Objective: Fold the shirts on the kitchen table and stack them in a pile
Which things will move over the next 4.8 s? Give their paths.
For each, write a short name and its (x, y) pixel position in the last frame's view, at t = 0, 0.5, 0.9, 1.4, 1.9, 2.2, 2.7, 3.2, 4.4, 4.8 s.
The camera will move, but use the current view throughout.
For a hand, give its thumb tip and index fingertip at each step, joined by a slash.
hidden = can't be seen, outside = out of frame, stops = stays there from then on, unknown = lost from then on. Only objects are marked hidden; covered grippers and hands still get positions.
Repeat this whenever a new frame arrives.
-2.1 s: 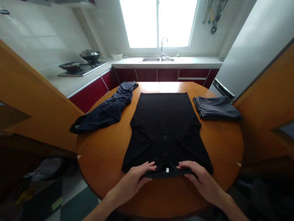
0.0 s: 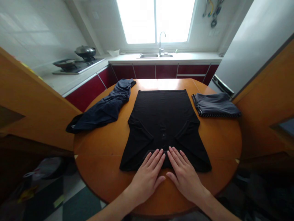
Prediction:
black shirt: (164, 128) (164, 129) (164, 128) (164, 128) (164, 129) (164, 129) (164, 129) (165, 129) (164, 121) (164, 121)
left hand: (164, 175)/(167, 156) (148, 158)/(150, 148) (146, 156)/(149, 150) (159, 166)/(164, 151) (163, 172)/(164, 152) (158, 170)/(159, 151) (156, 172)/(156, 153) (153, 166)/(159, 153) (154, 139)/(153, 138) (138, 141)/(144, 135)
right hand: (170, 171)/(167, 152) (182, 158)/(180, 148) (184, 154)/(181, 148) (175, 159)/(171, 148) (172, 166)/(167, 150) (175, 165)/(170, 149) (178, 169)/(178, 150) (181, 166)/(174, 154) (176, 138)/(174, 138) (190, 142)/(187, 138)

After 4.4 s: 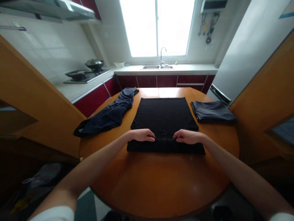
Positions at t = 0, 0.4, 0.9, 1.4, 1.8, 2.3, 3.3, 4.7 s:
black shirt: (165, 126) (164, 125) (165, 125) (165, 124) (166, 124) (165, 124) (165, 116) (164, 116)
left hand: (156, 142)/(154, 142) (141, 144)/(146, 139) (138, 137)/(138, 137) (139, 134)/(140, 134) (139, 132)/(139, 132) (139, 133)/(139, 133) (144, 113)/(143, 113) (138, 132)/(140, 125)
right hand: (176, 142)/(174, 142) (189, 146)/(187, 142) (193, 139)/(192, 140) (191, 136)/(190, 134) (192, 134)/(191, 134) (191, 134)/(191, 134) (184, 112)/(184, 112) (188, 130)/(188, 124)

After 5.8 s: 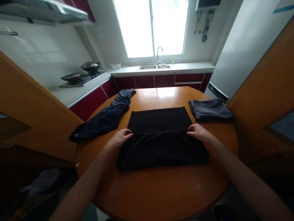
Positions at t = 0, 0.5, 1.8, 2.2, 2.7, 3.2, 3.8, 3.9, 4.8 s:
left hand: (133, 134)/(131, 134) (132, 132)/(131, 135) (138, 134)/(137, 132) (137, 132)/(135, 133) (155, 139)/(157, 130) (157, 144)/(156, 132) (117, 146)/(120, 143) (117, 157)/(119, 155) (122, 166)/(119, 164)
right hand: (188, 132)/(188, 132) (189, 125)/(186, 127) (184, 128)/(182, 126) (185, 128)/(185, 129) (177, 130)/(174, 124) (170, 139)/(172, 129) (194, 140)/(192, 134) (199, 147)/(198, 144) (211, 157)/(211, 161)

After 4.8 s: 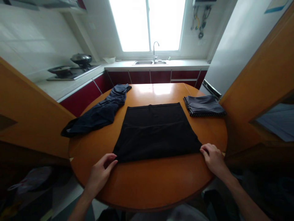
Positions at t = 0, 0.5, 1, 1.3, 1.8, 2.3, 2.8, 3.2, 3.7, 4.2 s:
black shirt: (156, 133) (156, 133) (156, 133) (157, 132) (157, 133) (157, 133) (158, 138) (158, 142) (157, 133) (157, 132)
left hand: (118, 159)/(115, 158) (160, 159)/(163, 144) (161, 165)/(165, 148) (161, 165)/(164, 148) (133, 163)/(138, 149) (115, 158)/(129, 151) (114, 163)/(124, 159) (107, 155)/(109, 155) (129, 121)/(129, 124) (127, 118)/(126, 121)
right hand: (203, 149)/(202, 152) (162, 154)/(158, 141) (170, 155)/(169, 141) (182, 150)/(181, 138) (187, 153)/(186, 140) (200, 150)/(188, 144) (203, 152)/(196, 148) (209, 140)/(205, 139) (182, 116)/(182, 116) (183, 115)/(183, 114)

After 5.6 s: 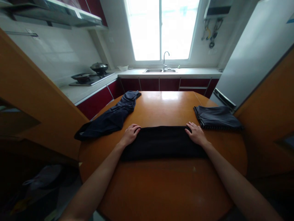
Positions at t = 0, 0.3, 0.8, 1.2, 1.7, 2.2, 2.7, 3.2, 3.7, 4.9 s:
left hand: (140, 129)/(141, 128) (140, 129)/(140, 129) (138, 128)/(138, 129) (146, 131)/(147, 126) (163, 148)/(166, 138) (163, 148)/(165, 139) (164, 148)/(165, 138) (152, 138)/(152, 129) (150, 137)/(148, 128) (144, 132)/(142, 126)
right hand: (186, 129)/(186, 124) (186, 129)/(186, 125) (186, 129)/(186, 125) (184, 129)/(184, 123) (165, 147)/(164, 137) (175, 135)/(175, 128) (184, 130)/(185, 124) (184, 131)/(185, 125) (184, 130)/(187, 123) (180, 133)/(180, 126)

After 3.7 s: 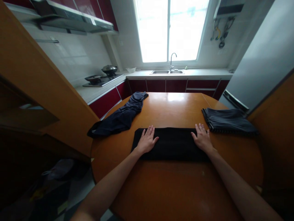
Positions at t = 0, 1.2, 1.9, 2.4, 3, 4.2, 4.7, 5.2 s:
left hand: (158, 137)/(156, 128) (151, 132)/(150, 126) (173, 152)/(176, 142) (174, 154)/(175, 141) (175, 155)/(175, 141) (175, 155)/(175, 141) (175, 156)/(175, 141) (176, 139)/(173, 130)
right hand: (192, 132)/(195, 125) (187, 135)/(188, 128) (180, 142)/(176, 134) (174, 149)/(173, 137) (191, 133)/(193, 126) (205, 137)/(207, 139) unknown

